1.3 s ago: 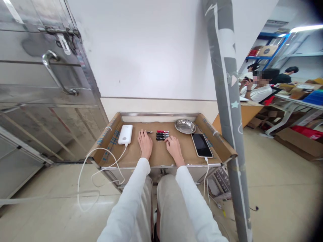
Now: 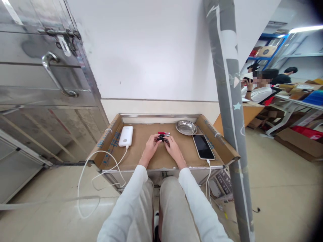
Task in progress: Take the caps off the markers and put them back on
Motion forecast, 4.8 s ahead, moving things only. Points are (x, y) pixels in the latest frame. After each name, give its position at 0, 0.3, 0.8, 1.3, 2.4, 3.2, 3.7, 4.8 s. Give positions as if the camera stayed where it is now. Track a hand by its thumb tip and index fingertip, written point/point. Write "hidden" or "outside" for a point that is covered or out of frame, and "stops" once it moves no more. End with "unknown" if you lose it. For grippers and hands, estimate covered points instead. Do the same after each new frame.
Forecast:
left hand: (160, 141)/(160, 135) (156, 138)/(156, 134) (155, 138)/(154, 135) (159, 143)/(161, 142) (157, 141)/(157, 141) (150, 140)/(152, 139) (158, 143)/(161, 142) (160, 136)/(160, 136)
right hand: (166, 142)/(163, 138) (167, 143)/(163, 138) (168, 141)/(166, 139) (166, 143)/(162, 141) (169, 142)/(169, 135) (174, 144)/(171, 138) (170, 143)/(166, 142) (165, 138)/(163, 137)

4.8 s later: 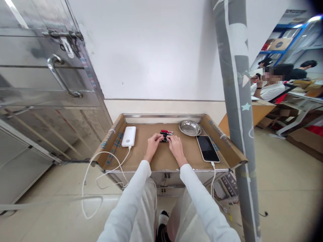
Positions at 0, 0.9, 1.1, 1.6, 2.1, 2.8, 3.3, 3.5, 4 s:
black marker: (165, 137) (166, 138) (166, 142) (166, 139) (152, 135) stops
left hand: (163, 137)/(163, 137) (165, 140)/(165, 138) (168, 145)/(166, 143) (165, 140)/(164, 138) (150, 138)/(151, 136) (163, 142)/(164, 141) (163, 141)/(164, 142) (164, 142)/(165, 142) (169, 146)/(168, 143)
right hand: (168, 139)/(166, 138) (171, 138)/(168, 137) (173, 137)/(171, 136) (173, 138)/(170, 134) (174, 141)/(170, 139) (173, 141)/(172, 141) (170, 142)/(169, 142) (168, 142)/(166, 143) (175, 138)/(174, 138)

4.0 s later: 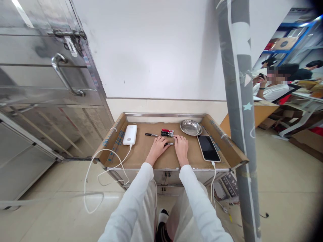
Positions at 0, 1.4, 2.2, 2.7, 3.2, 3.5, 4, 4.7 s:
black marker: (167, 143) (152, 137) stops
black marker: (167, 135) (167, 135) (167, 136) (167, 136) (167, 137) (168, 138) (166, 139) (155, 137)
left hand: (169, 145)/(169, 142) (153, 140)/(155, 137) (163, 138)/(164, 137) (166, 138)/(166, 137) (166, 139)/(167, 139) (167, 138)/(168, 138) (169, 141)/(167, 140) (158, 139)/(157, 137)
right hand: (176, 137)/(174, 137) (168, 141)/(165, 136) (173, 140)/(172, 138) (173, 140)/(173, 139) (172, 139)/(171, 139) (170, 140)/(170, 139) (175, 138)/(173, 137) (169, 141)/(166, 133)

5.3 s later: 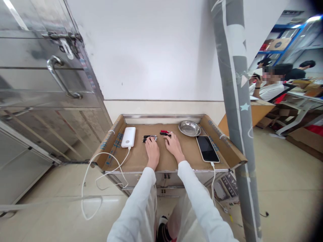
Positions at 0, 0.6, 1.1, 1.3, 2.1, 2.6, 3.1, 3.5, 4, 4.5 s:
black marker: (166, 134) (168, 136) (168, 138) (167, 139) (151, 138) (149, 141) stops
black marker: (166, 133) (166, 133) (166, 133) (166, 133) (166, 133) (166, 134) (163, 138) (156, 138) (151, 141) (150, 142)
left hand: (153, 143)/(154, 139) (166, 139)/(167, 140) (165, 139)/(167, 140) (164, 140)/(167, 140) (152, 141)/(153, 139) (167, 137)/(170, 133) (165, 140)/(165, 138) (158, 139)/(158, 137) (152, 143)/(155, 140) (163, 142)/(165, 142)
right hand: (167, 140)/(164, 137) (173, 139)/(172, 138) (171, 140)/(170, 140) (169, 140)/(168, 140) (171, 140)/(170, 140) (176, 137)/(175, 137) (173, 138)/(172, 137) (168, 142)/(164, 132) (171, 138)/(170, 133) (170, 140)/(169, 140)

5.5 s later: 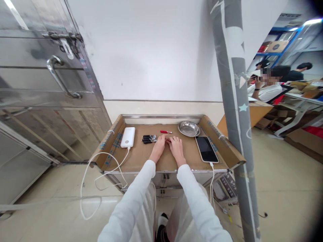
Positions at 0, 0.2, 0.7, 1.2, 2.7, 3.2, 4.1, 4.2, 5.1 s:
red marker: (166, 132) (167, 132) (167, 140) (161, 140) (148, 145) (149, 144) (168, 134) (169, 136) (165, 139)
left hand: (164, 140)/(167, 136) (166, 138)/(168, 132) (167, 145)/(168, 143) (161, 142)/(163, 139) (163, 147)/(166, 148) (151, 144)/(154, 142) (169, 131)/(169, 129) (167, 129)/(167, 127) (165, 144)/(165, 142)
right hand: (169, 141)/(169, 141) (172, 139)/(171, 138) (169, 140)/(167, 138) (168, 144)/(165, 136) (171, 145)/(168, 142) (170, 145)/(168, 142) (171, 135)/(168, 137) (170, 135)/(168, 136) (167, 143)/(166, 143)

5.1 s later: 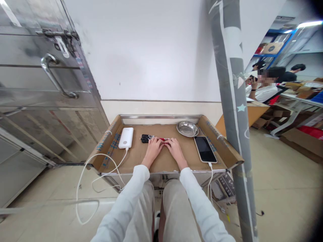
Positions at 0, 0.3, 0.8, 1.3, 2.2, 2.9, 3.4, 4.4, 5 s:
black marker: (147, 140) (147, 140) (147, 140) (147, 140) (147, 140) (147, 140) (147, 140) (147, 142) (159, 145)
black marker: hidden hidden (148, 140) (162, 145) (162, 141) (165, 144) (163, 142) (161, 140) (161, 140)
left hand: (163, 145)/(163, 143) (161, 141)/(160, 140) (148, 145)/(148, 141) (164, 146)/(164, 141) (159, 143)/(161, 142) (160, 146)/(161, 145) (161, 145)/(163, 145) (146, 143)/(146, 142) (158, 146)/(159, 144)

